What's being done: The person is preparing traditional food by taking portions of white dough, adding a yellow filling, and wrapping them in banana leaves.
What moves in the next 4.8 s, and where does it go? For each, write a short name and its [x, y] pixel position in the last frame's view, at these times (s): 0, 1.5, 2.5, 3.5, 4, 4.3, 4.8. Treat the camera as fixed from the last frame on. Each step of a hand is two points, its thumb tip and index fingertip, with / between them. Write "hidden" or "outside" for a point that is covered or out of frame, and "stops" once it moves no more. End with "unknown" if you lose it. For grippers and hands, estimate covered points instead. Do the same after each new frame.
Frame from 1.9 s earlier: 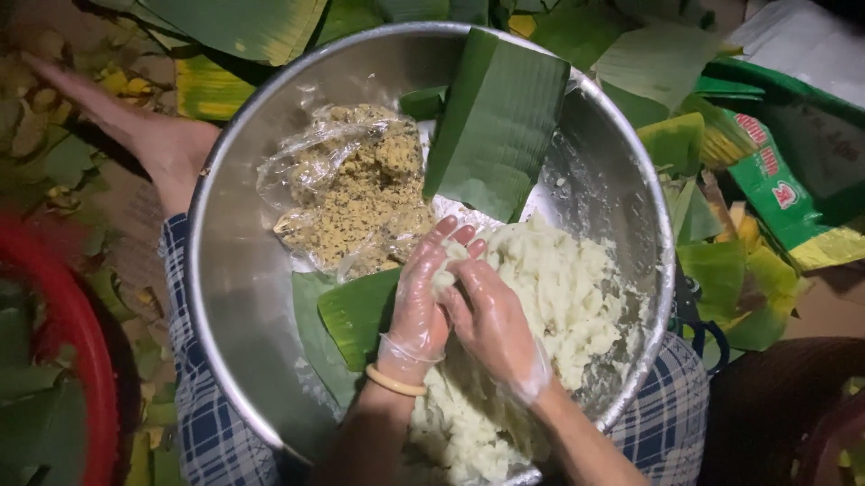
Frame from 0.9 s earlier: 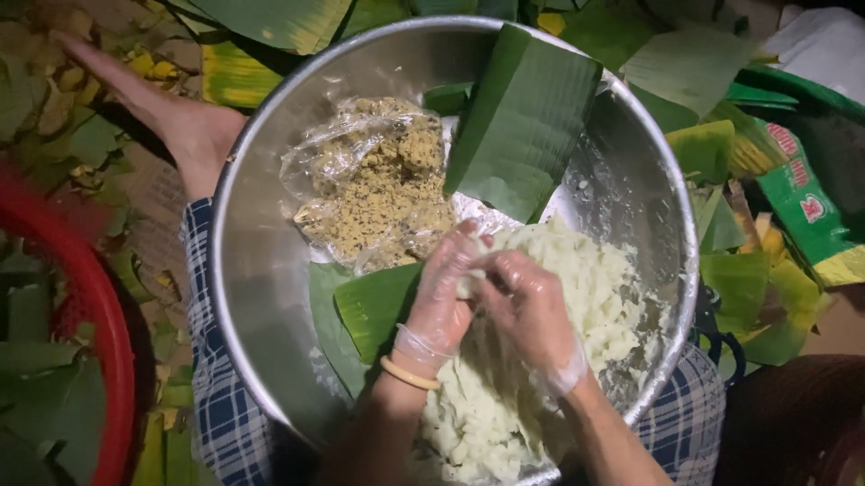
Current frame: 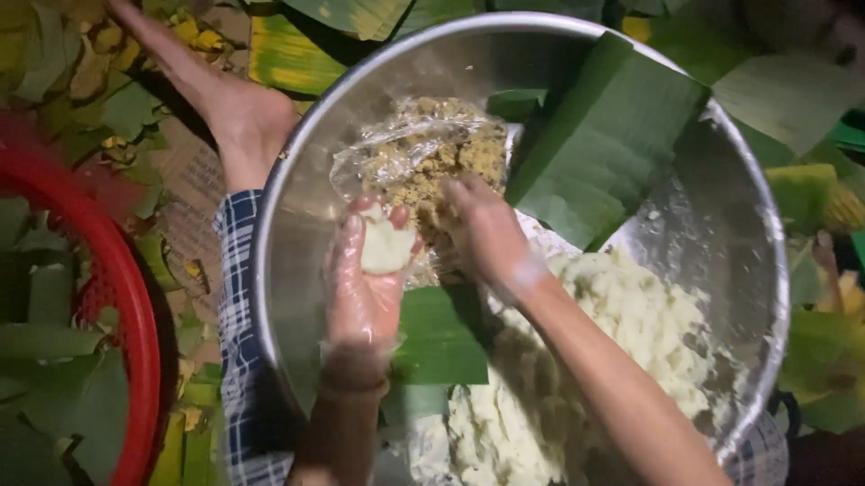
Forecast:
first white dough portion: [385, 243] [432, 236] [470, 260] [451, 271] [435, 256] [448, 267] [412, 264]
left hand: [353, 214]/[366, 197] [396, 222]/[439, 197] [386, 235]/[428, 196] [402, 234]/[422, 199] [397, 222]/[418, 206] [443, 235]/[434, 218] [393, 237]/[373, 215]
right hand: [436, 227]/[434, 190] [437, 259]/[433, 244] [478, 260]/[456, 217] [440, 299]/[458, 216] [458, 308]/[455, 243] [449, 285]/[448, 265] [526, 404]/[501, 336]

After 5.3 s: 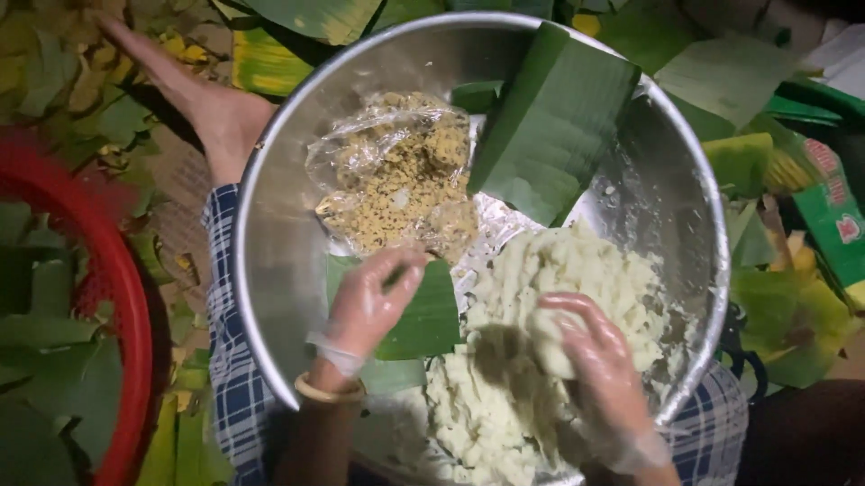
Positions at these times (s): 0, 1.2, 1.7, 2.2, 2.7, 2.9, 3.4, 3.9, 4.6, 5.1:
first white dough portion: [553, 342] [587, 383] [498, 244] [491, 250] [484, 257] [474, 236] [510, 245] hidden hidden hidden
green banana leaf square: [408, 309] [538, 242] [517, 227] [496, 242] [513, 256] [483, 243] [508, 236] [466, 266] [460, 273] [302, 313]
left hand: [417, 275]/[424, 262] [494, 243]/[504, 217] [472, 254]/[481, 225] [461, 240]/[469, 232] [480, 204]/[458, 211] [480, 235]/[482, 232] [505, 236]/[484, 194] [451, 219]/[467, 222] [433, 219]/[455, 242] [272, 294]/[275, 266]
right hand: [549, 333]/[541, 305] [585, 378]/[572, 338] [498, 254]/[507, 209] [476, 287]/[462, 235] [519, 277]/[535, 233] [471, 285]/[479, 278] [498, 275]/[520, 231] [455, 263]/[444, 249] [448, 291]/[466, 240] [545, 383]/[546, 380]

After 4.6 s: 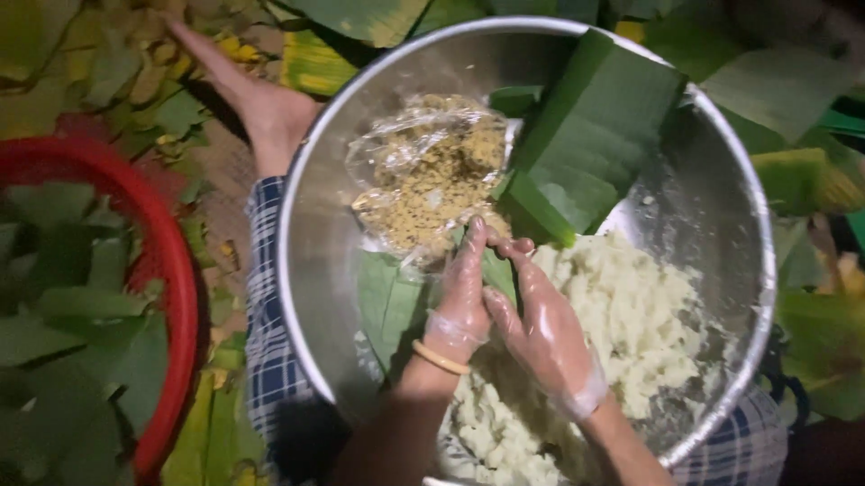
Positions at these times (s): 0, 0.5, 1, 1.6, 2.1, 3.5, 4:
green banana leaf square: [497, 277] [344, 303] hidden hidden hidden hidden hidden
curled green banana leaf piece: [537, 213] [537, 213] [537, 213] [537, 213] [537, 228] [511, 264] [519, 286]
pale green banana leaf piece: hidden [428, 323] [428, 323] [490, 320] hidden hidden [475, 311]
left hand: [473, 222]/[494, 246] [317, 283]/[322, 257] [337, 319]/[338, 288] [483, 310]/[484, 293] [571, 210]/[583, 233] [540, 275]/[543, 277] [517, 297]/[544, 290]
right hand: [484, 294]/[505, 244] [578, 397]/[579, 394] [622, 427]/[624, 413] [631, 427]/[632, 411] [629, 416]/[638, 395] [501, 398]/[487, 366] [583, 441]/[562, 398]

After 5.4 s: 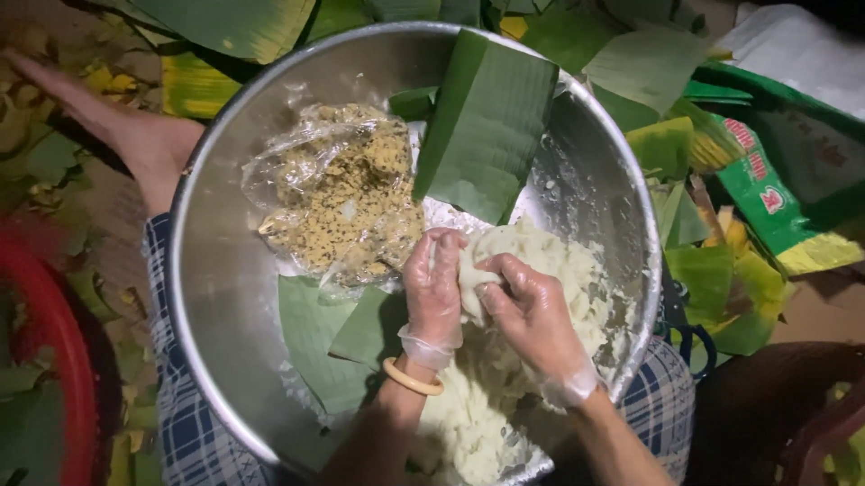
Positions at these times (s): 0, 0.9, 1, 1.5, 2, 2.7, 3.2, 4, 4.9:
second white dough portion: [473, 279] [456, 270] [467, 267] [451, 260] [454, 261] [444, 269] [449, 276] [495, 267] [463, 253]
left hand: [442, 234]/[462, 246] [440, 235]/[442, 225] [463, 225]/[472, 216] [445, 240]/[454, 219] [435, 235]/[465, 210] [399, 231]/[444, 203] [450, 265]/[466, 225] [485, 260]/[519, 223] [486, 260]/[474, 213]
right hand: [479, 292]/[471, 281] [462, 278]/[461, 271] [468, 277]/[474, 261] [484, 281]/[488, 226] [455, 278]/[454, 266] [440, 299]/[454, 252] [465, 301]/[459, 247] [462, 287]/[507, 204] [468, 292]/[474, 263]

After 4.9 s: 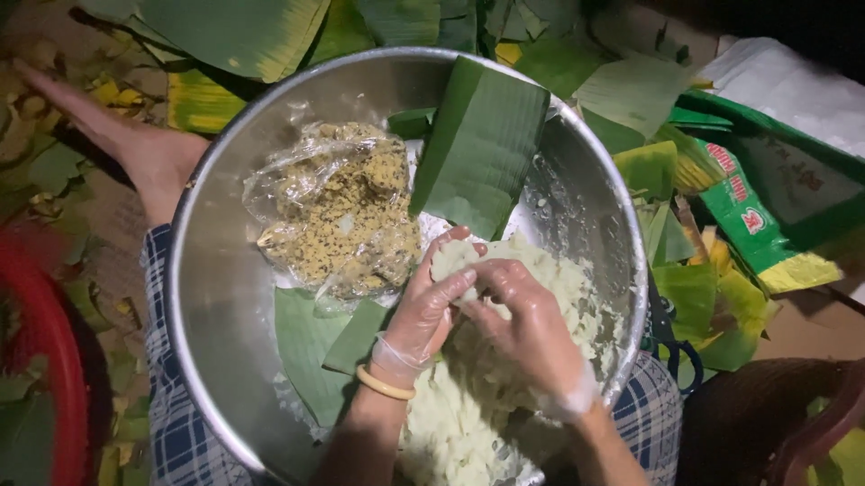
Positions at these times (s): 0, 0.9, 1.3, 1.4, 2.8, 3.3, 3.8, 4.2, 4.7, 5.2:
second white dough portion: [456, 265] [237, 244] [234, 261] [241, 267] [371, 254] [395, 256] [376, 265] [381, 268] [387, 271] [397, 269]
left hand: [477, 270]/[465, 227] [176, 253]/[217, 203] [225, 251]/[205, 232] [209, 250]/[214, 238] [346, 229]/[361, 217] [343, 242]/[360, 207] [353, 249]/[385, 214] [353, 246]/[378, 227] [368, 238]/[377, 236] [407, 262]/[404, 275]
right hand: [461, 302]/[467, 274] [516, 375]/[510, 358] [375, 318]/[365, 307] [316, 271]/[305, 251] [373, 272]/[370, 260] [387, 256]/[395, 217] [370, 261]/[348, 243] [362, 253]/[372, 208] [382, 299]/[384, 277] [443, 330]/[467, 248]

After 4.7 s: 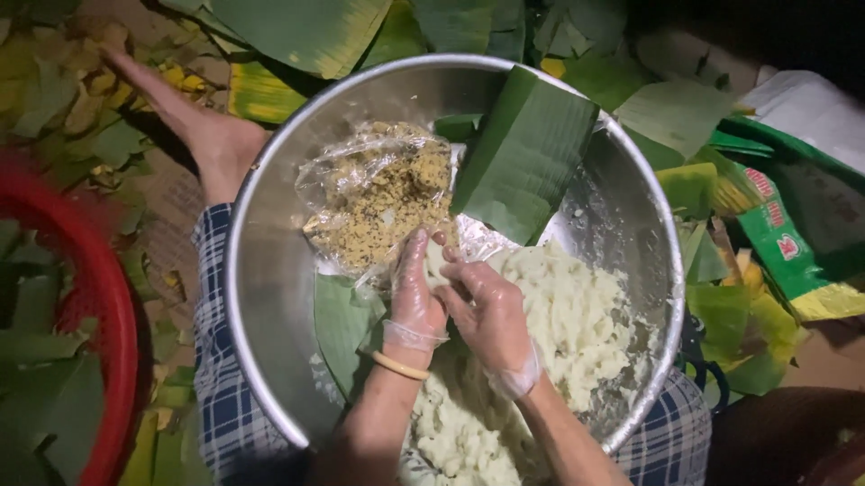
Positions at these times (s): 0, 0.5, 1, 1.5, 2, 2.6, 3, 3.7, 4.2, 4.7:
second white dough portion: [437, 265] [455, 262] [559, 386] [562, 395] [560, 383] [557, 381] [555, 377] [567, 384] hidden hidden
curled green banana leaf piece: hidden hidden [439, 286] [496, 274] [505, 277] [498, 275] [498, 275] [504, 274] [465, 274] [471, 258]
pale green banana leaf piece: hidden hidden hidden hidden [456, 277] [460, 277] [480, 277] hidden hidden hidden
left hand: [419, 230]/[426, 230] [465, 256]/[462, 269] [435, 309]/[415, 287] [476, 274]/[467, 272] [510, 288]/[489, 292] [486, 297]/[488, 279] [471, 277]/[452, 295] [500, 268]/[496, 248] [454, 229]/[460, 223] [467, 245]/[475, 248]
right hand: [432, 291]/[436, 270] [502, 324]/[522, 247] [540, 406]/[555, 331] [558, 359]/[545, 344] [553, 360]/[539, 346] [547, 361]/[535, 348] [551, 364]/[532, 351] [567, 369]/[548, 346] [470, 263]/[470, 219] [469, 301]/[465, 245]

